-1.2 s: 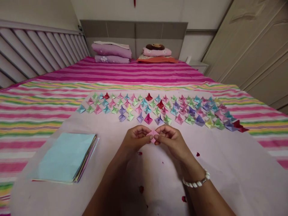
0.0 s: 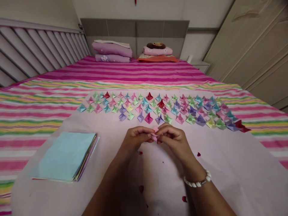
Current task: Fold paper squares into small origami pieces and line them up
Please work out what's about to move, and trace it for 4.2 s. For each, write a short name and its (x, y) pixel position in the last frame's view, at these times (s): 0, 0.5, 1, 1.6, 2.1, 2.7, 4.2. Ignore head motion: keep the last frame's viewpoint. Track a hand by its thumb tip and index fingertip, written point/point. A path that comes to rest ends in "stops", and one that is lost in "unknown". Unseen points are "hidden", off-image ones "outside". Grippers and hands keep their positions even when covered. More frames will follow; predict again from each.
small pink origami piece: (154, 134) (155, 133) (154, 132) (155, 130) (155, 127) (158, 134) (157, 135)
left hand: (154, 134)/(155, 132) (155, 136)/(153, 132) (156, 136)/(149, 131) (153, 131)/(149, 126) (157, 130)/(153, 132) (157, 133)/(158, 143) (157, 136)/(154, 136)
right hand: (158, 136)/(157, 136) (157, 136)/(154, 138) (156, 135)/(157, 129) (158, 133)/(159, 121) (159, 129)/(162, 117) (160, 135)/(158, 135) (155, 136)/(157, 130)

